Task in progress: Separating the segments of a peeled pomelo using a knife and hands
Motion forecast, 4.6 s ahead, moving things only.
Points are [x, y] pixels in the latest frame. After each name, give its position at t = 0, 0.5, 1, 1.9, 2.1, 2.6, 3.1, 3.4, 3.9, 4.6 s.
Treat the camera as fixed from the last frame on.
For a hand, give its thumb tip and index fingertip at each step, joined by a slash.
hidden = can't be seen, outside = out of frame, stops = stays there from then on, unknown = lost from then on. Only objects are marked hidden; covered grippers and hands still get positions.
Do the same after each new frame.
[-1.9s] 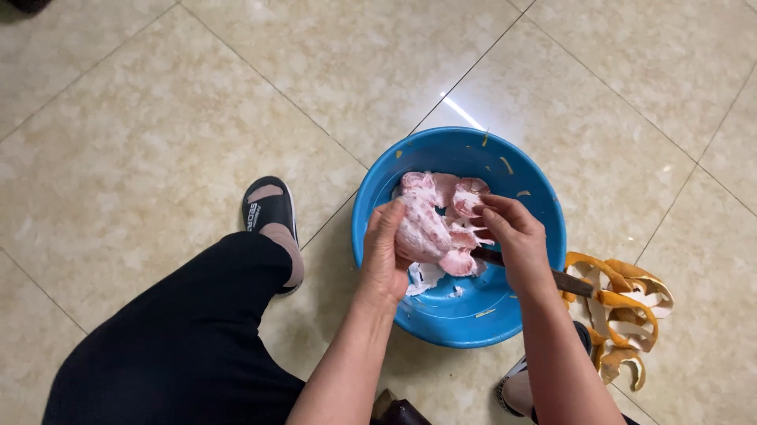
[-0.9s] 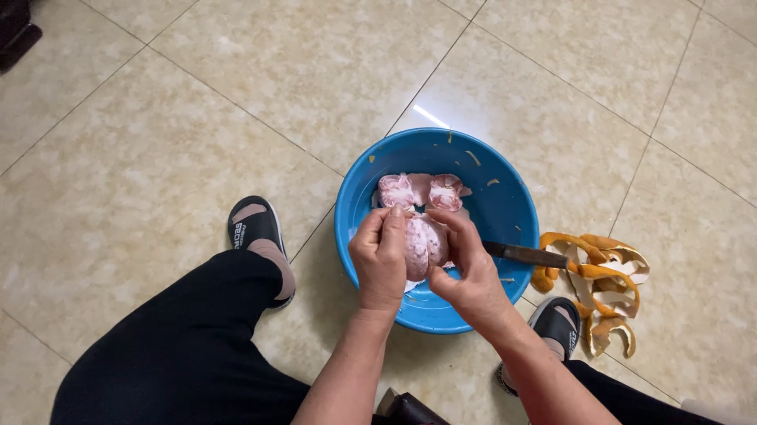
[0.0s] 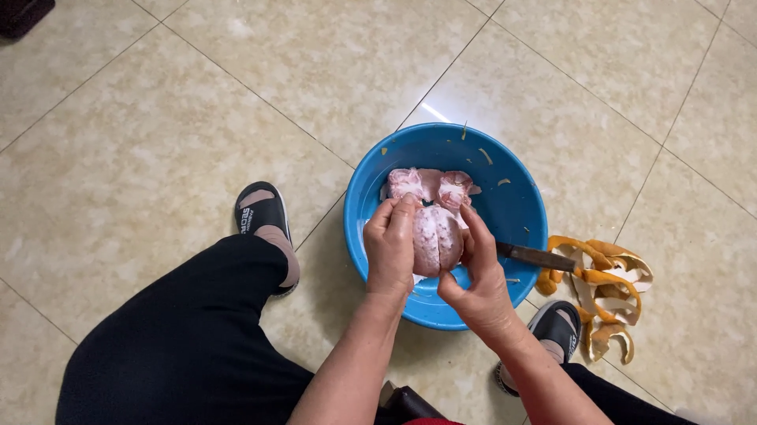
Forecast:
peeled pink pomelo section: [435, 241] [435, 246] [449, 252] [442, 247] [440, 248] [442, 249] [438, 249] [446, 256] [524, 314] [450, 247]
left hand: [410, 199]/[421, 207] [415, 202]/[424, 208] [436, 210]/[441, 225] [424, 212]/[434, 222] [425, 214]/[434, 224] [424, 215]/[431, 219] [416, 216]/[422, 220] [434, 222]/[437, 234] [511, 263]/[524, 270] [438, 210]/[438, 213]
right hand: [444, 274]/[467, 201] [452, 285]/[469, 208] [455, 268]/[451, 223] [449, 233]/[452, 206] [458, 228]/[453, 211] [464, 218]/[453, 209] [464, 207]/[452, 210] [459, 223]/[451, 223] [418, 228]/[419, 235] [454, 253]/[463, 206]

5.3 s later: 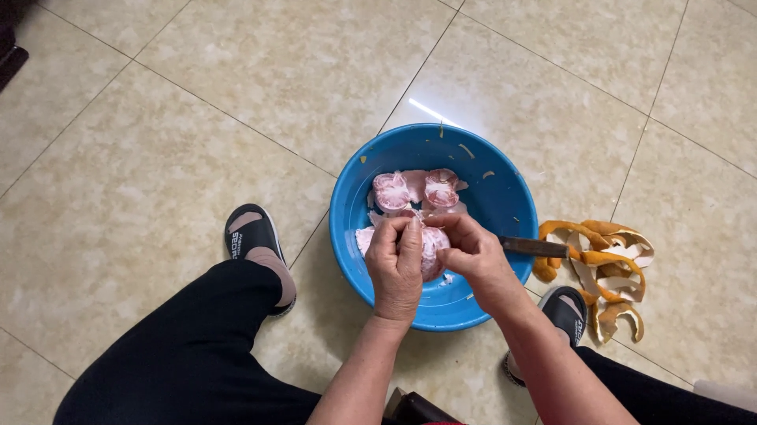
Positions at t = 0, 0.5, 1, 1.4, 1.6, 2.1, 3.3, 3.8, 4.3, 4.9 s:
peeled pink pomelo section: [431, 251] [421, 246] [409, 242] [406, 244] [406, 245] [401, 244] [423, 251] [424, 254] [421, 260] [434, 263]
left hand: [415, 219]/[420, 231] [397, 216]/[407, 222] [378, 208]/[390, 216] [377, 208]/[388, 216] [374, 210]/[385, 218] [375, 206]/[386, 211] [392, 216]/[405, 225] [395, 214]/[401, 232] [412, 221]/[413, 237] [431, 222]/[420, 237]
right hand: [441, 254]/[427, 218] [429, 273]/[429, 204] [416, 268]/[424, 205] [416, 274]/[430, 202] [419, 281]/[433, 212] [423, 281]/[433, 213] [462, 224]/[455, 199] [423, 229]/[427, 203] [418, 236]/[420, 214] [425, 243]/[432, 219]

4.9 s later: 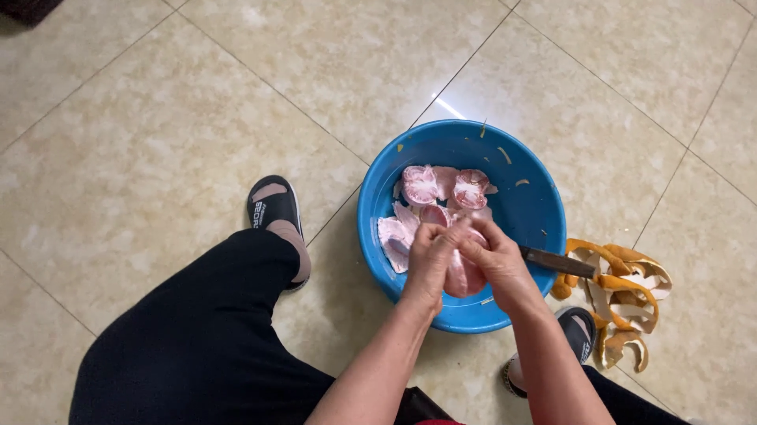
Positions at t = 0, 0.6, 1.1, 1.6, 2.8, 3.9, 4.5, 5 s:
peeled pink pomelo section: [461, 262] [443, 240] [443, 233] [456, 247] [446, 239] [432, 242] [466, 252] [480, 266]
pink pomelo segment: hidden [448, 217] hidden hidden [478, 230] stops
left hand: [467, 220]/[451, 233] [430, 213]/[430, 206] [435, 210]/[428, 207] [448, 225]/[458, 219] [432, 213]/[452, 205] [403, 208]/[425, 203] [473, 221]/[469, 235] [486, 240]/[477, 253]
right hand: [455, 240]/[463, 217] [443, 224]/[439, 211] [440, 246]/[446, 213] [459, 245]/[458, 220] [434, 288]/[441, 240] [437, 285]/[448, 230] [471, 261]/[465, 223] [485, 242]/[478, 243]

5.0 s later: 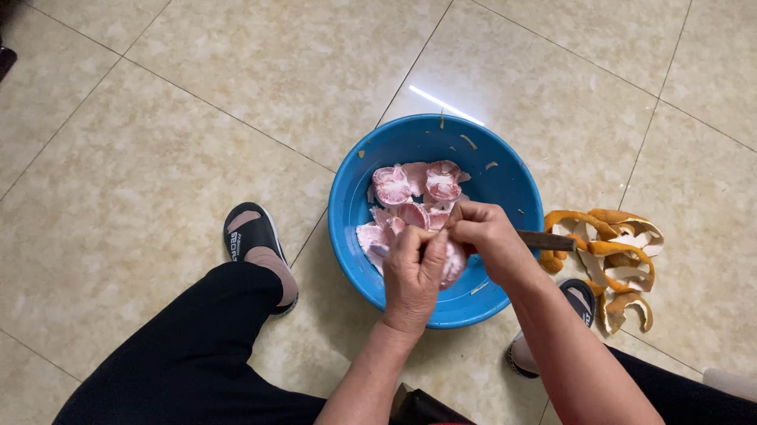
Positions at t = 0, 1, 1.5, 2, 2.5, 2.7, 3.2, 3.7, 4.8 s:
peeled pink pomelo section: [448, 259] [452, 244] [450, 254] [458, 262] [460, 272] [452, 272] [377, 244] [373, 235] [373, 235]
pink pomelo segment: hidden hidden hidden hidden [473, 264] [479, 248] [440, 244] [438, 247] hidden
left hand: [445, 233]/[441, 246] [448, 253]/[443, 220] [443, 263]/[442, 236] [434, 268]/[437, 237] [464, 274]/[455, 256] [458, 266]/[453, 256] [410, 244]/[382, 218] [412, 234]/[389, 215] [452, 221]/[449, 215]
right hand: [453, 233]/[447, 234] [446, 268]/[453, 216] [442, 270]/[445, 225] [476, 237]/[474, 204] [456, 248]/[456, 236] [479, 226]/[478, 224] [430, 227]/[433, 210] [435, 270]/[437, 211] [483, 246]/[474, 227]

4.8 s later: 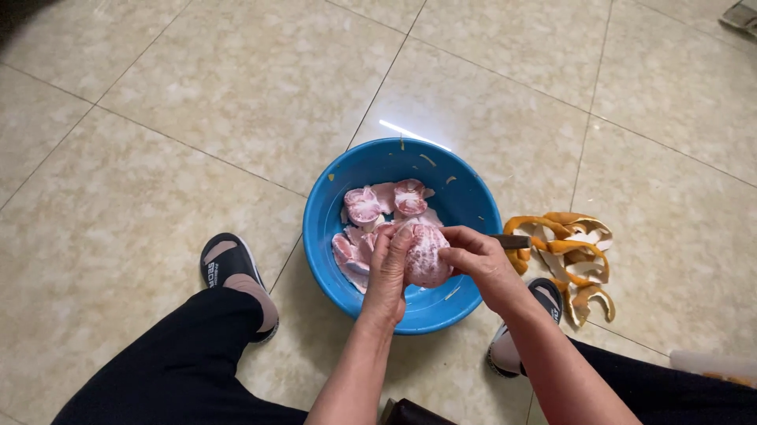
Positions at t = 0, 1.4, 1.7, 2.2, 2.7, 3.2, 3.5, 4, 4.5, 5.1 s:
left hand: [409, 226]/[408, 223] [393, 221]/[386, 215] [385, 217]/[385, 222] [396, 216]/[392, 219] [420, 230]/[406, 219] [414, 230]/[408, 223] [393, 221]/[399, 224] [407, 224]/[410, 219] stops
right hand: [439, 246]/[432, 232] [425, 273]/[429, 223] [422, 284]/[429, 225] [430, 272]/[434, 211] [452, 261]/[443, 229] [451, 244]/[443, 236] [427, 239]/[428, 209] [422, 233]/[419, 221] [434, 221]/[426, 220] [434, 222]/[426, 217]

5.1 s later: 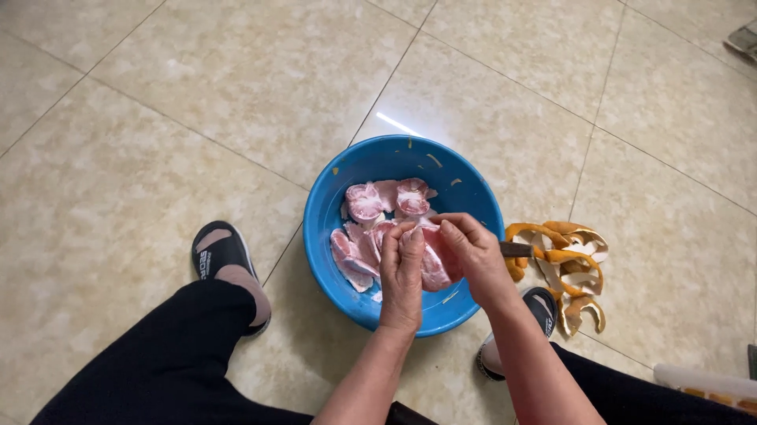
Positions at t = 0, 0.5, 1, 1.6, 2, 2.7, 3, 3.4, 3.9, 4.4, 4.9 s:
peeled pink pomelo half: [429, 256] [428, 242] [412, 251] [327, 216] [343, 237] [397, 252] stops
pink pomelo segment: [447, 248] hidden hidden [436, 257] [419, 245] hidden hidden hidden hidden hidden hidden
right hand: [443, 227]/[434, 221] [436, 239]/[430, 238] [433, 238]/[428, 238] [427, 238]/[430, 239] [417, 217]/[422, 205] [415, 248]/[406, 228] [420, 254]/[409, 237] [423, 267]/[408, 247] [410, 292]/[400, 242] [415, 268]/[404, 240] [417, 285]/[405, 246]

